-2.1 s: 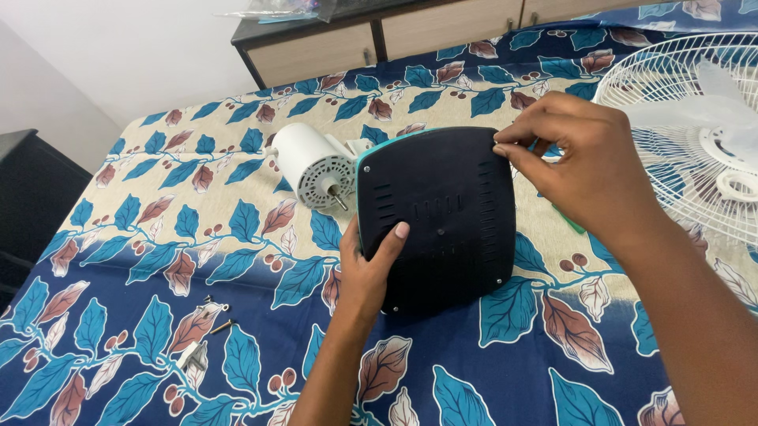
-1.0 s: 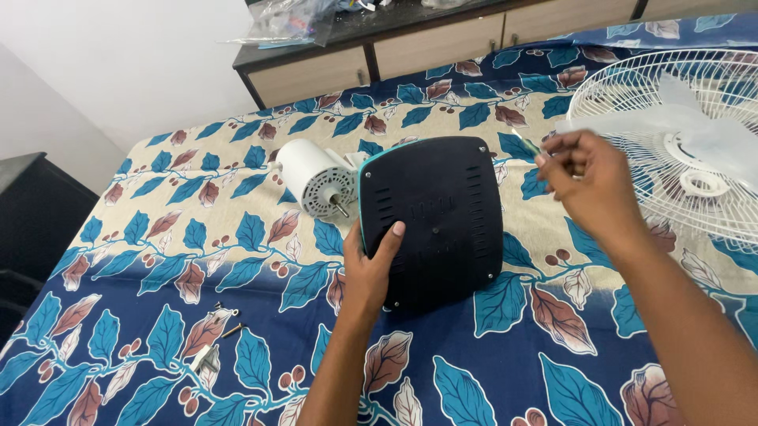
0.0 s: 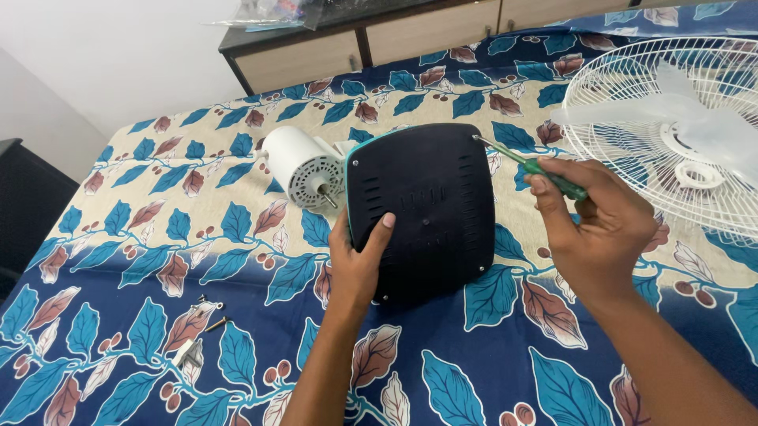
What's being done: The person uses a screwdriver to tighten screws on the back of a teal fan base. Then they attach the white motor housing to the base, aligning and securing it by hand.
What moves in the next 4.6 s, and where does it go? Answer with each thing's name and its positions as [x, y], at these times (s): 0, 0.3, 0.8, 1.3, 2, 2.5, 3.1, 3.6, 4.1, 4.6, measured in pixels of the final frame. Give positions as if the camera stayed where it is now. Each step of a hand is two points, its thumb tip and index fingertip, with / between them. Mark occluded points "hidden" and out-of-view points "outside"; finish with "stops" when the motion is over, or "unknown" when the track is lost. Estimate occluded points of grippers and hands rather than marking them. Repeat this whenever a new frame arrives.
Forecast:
green-handled screwdriver: [535, 169] [532, 168] [530, 168] [529, 161] [525, 167] [526, 152] [492, 147] [469, 140] hidden hidden
small silver screw: [475, 136] [475, 136] [476, 135] [476, 133] [477, 137] [473, 141] [466, 143] [462, 137] [459, 140] [457, 142]
left hand: [389, 217]/[384, 200] [390, 216]/[384, 200] [392, 218]/[384, 199] [394, 215]/[374, 192] [478, 100]/[444, 118] [469, 111]/[437, 129] [470, 107]/[437, 102] [462, 107]/[436, 107] [462, 110]/[432, 88] [464, 108]/[434, 84]
right hand: [536, 180]/[541, 160] [534, 179]/[538, 155] [530, 180]/[538, 163] [545, 179]/[541, 160] [536, 184]/[536, 164] [511, 160]/[528, 146] [492, 163]/[527, 159] [501, 148]/[507, 134] [508, 156]/[496, 140] [494, 155]/[496, 138]

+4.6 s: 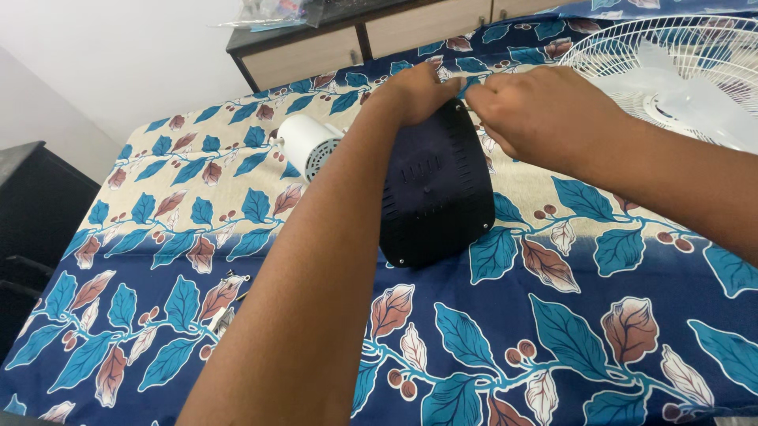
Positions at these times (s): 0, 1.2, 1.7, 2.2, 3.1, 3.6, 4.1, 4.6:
green-handled screwdriver: hidden hidden [475, 110] [476, 110] [474, 106] [477, 110] [493, 116] [472, 109]
left hand: [461, 82]/[433, 63] [462, 80]/[434, 71] [461, 79]/[435, 66] [461, 82]/[433, 71] [462, 80]/[427, 71] [462, 82]/[428, 69] [463, 81]/[430, 63] [462, 82]/[430, 81]
right hand: [490, 117]/[491, 102] [492, 122]/[495, 105] [494, 124]/[501, 101] [491, 124]/[511, 116] [502, 122]/[500, 104] [491, 124]/[500, 109] [485, 123]/[495, 118] [507, 114]/[512, 109]

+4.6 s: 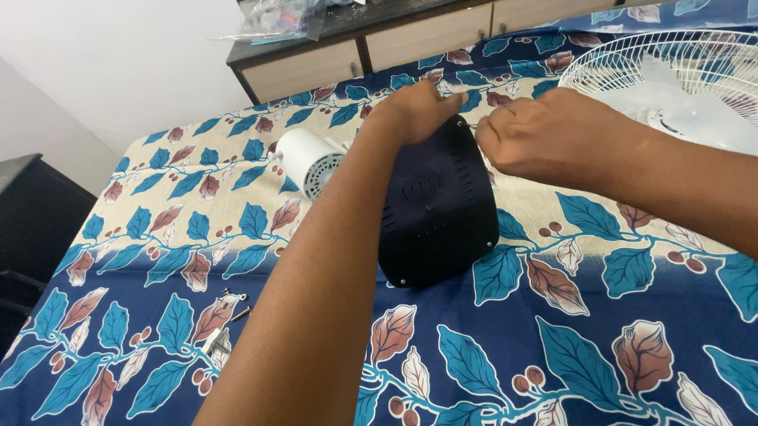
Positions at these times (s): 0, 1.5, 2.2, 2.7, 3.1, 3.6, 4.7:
green-handled screwdriver: [473, 127] [499, 123] [495, 125] [470, 125] [473, 122] [479, 124] [497, 135]
right hand: [507, 132]/[512, 127] [492, 134]/[495, 113] [489, 135]/[492, 130] [512, 128]/[491, 115] [486, 129]/[493, 125] [524, 120]/[510, 102] [491, 146]/[493, 119]

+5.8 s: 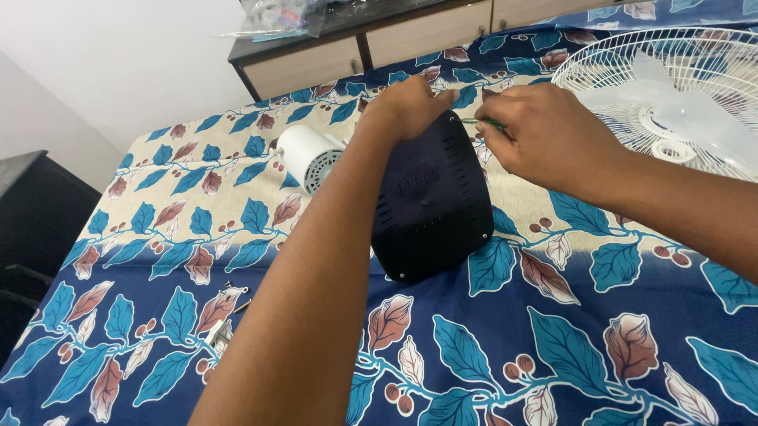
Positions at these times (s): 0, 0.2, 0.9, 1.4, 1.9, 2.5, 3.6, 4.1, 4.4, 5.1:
teal fan base with black bottom: [430, 198] [432, 196] [429, 196] [430, 196] [421, 198] [424, 181] [457, 150] [458, 143] [463, 140] [457, 158]
green-handled screwdriver: [488, 122] [494, 118] [463, 120] [476, 128] [489, 136] [507, 170] [511, 169] [500, 179] [503, 193] [398, 37]
left hand: [456, 92]/[426, 96] [455, 93]/[423, 96] [455, 93]/[425, 96] [456, 95]/[427, 106] [438, 72]/[424, 59] [409, 216]/[381, 177] [447, 241]/[416, 173] [453, 242]/[442, 176] [442, 237]/[446, 174] [453, 244]/[452, 177]
right hand: [484, 131]/[489, 122] [486, 127]/[491, 118] [502, 131]/[495, 114] [489, 143]/[501, 133] [486, 140]/[489, 138] [497, 173]/[492, 180] [499, 177]/[490, 162] [498, 176]/[483, 161] [501, 176]/[480, 160] [379, 85]/[413, 36]

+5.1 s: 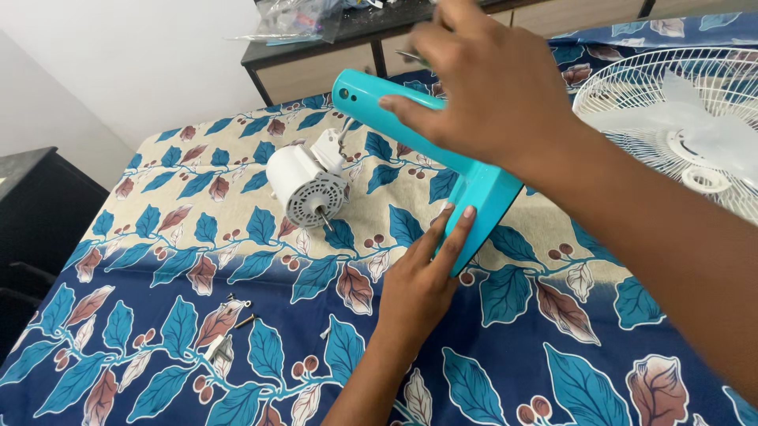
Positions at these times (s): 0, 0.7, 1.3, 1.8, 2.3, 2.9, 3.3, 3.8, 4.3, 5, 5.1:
teal fan base with black bottom: [476, 189] [486, 200] [498, 208] [512, 222] [520, 232] [494, 255] [494, 268] stops
green-handled screwdriver: [417, 58] [401, 119] [416, 128] [436, 146] [469, 153] [531, 172] [595, 140] [603, 72] [583, 85] stops
white fan motor housing: [308, 185] [312, 188] [328, 186] [336, 209] [332, 214] [282, 138] [329, 39] outside outside outside outside
left hand: [467, 279]/[470, 210] [293, 145]/[247, 162] [326, 183]/[314, 186] [333, 206]/[326, 220] [332, 226]/[332, 213] [325, 179]/[251, 133] [382, 108]/[278, 26] [476, 61]/outside [502, 89]/outside [492, 102]/outside [496, 104]/outside
right hand: [394, 109]/[433, 57] [407, 163]/[431, 109] [410, 176]/[440, 120] [420, 189]/[447, 125] [446, 191]/[469, 125] [481, 208]/[506, 150] [527, 164]/[525, 122] [532, 110]/[544, 94] [525, 132]/[531, 113] [523, 130]/[521, 109] [524, 129]/[523, 107]

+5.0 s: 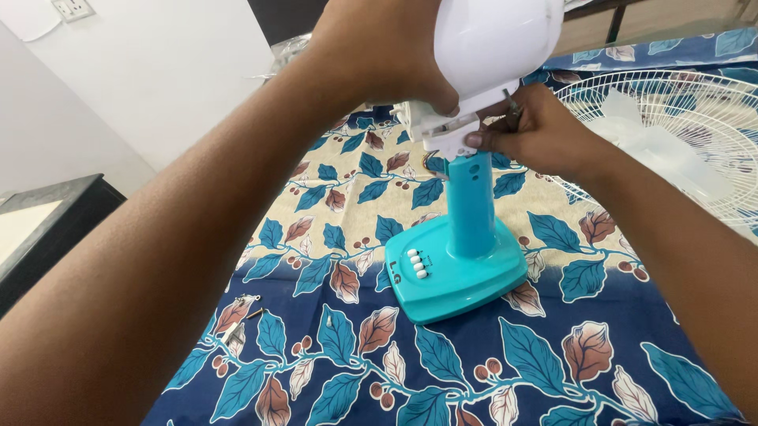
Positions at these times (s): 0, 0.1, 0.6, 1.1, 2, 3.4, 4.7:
green-handled screwdriver: [512, 106] [514, 107] [524, 103] [525, 107] [516, 116] [518, 116] [515, 148]
white fan motor housing: [491, 45] [494, 45] [505, 42] [498, 39] [501, 43] [498, 46] [484, 63]
right hand: [471, 143]/[471, 127] [471, 143]/[471, 125] [474, 141]/[476, 128] [479, 137]/[475, 112] [473, 143]/[468, 124] [473, 139]/[468, 122] [467, 158]/[468, 146]

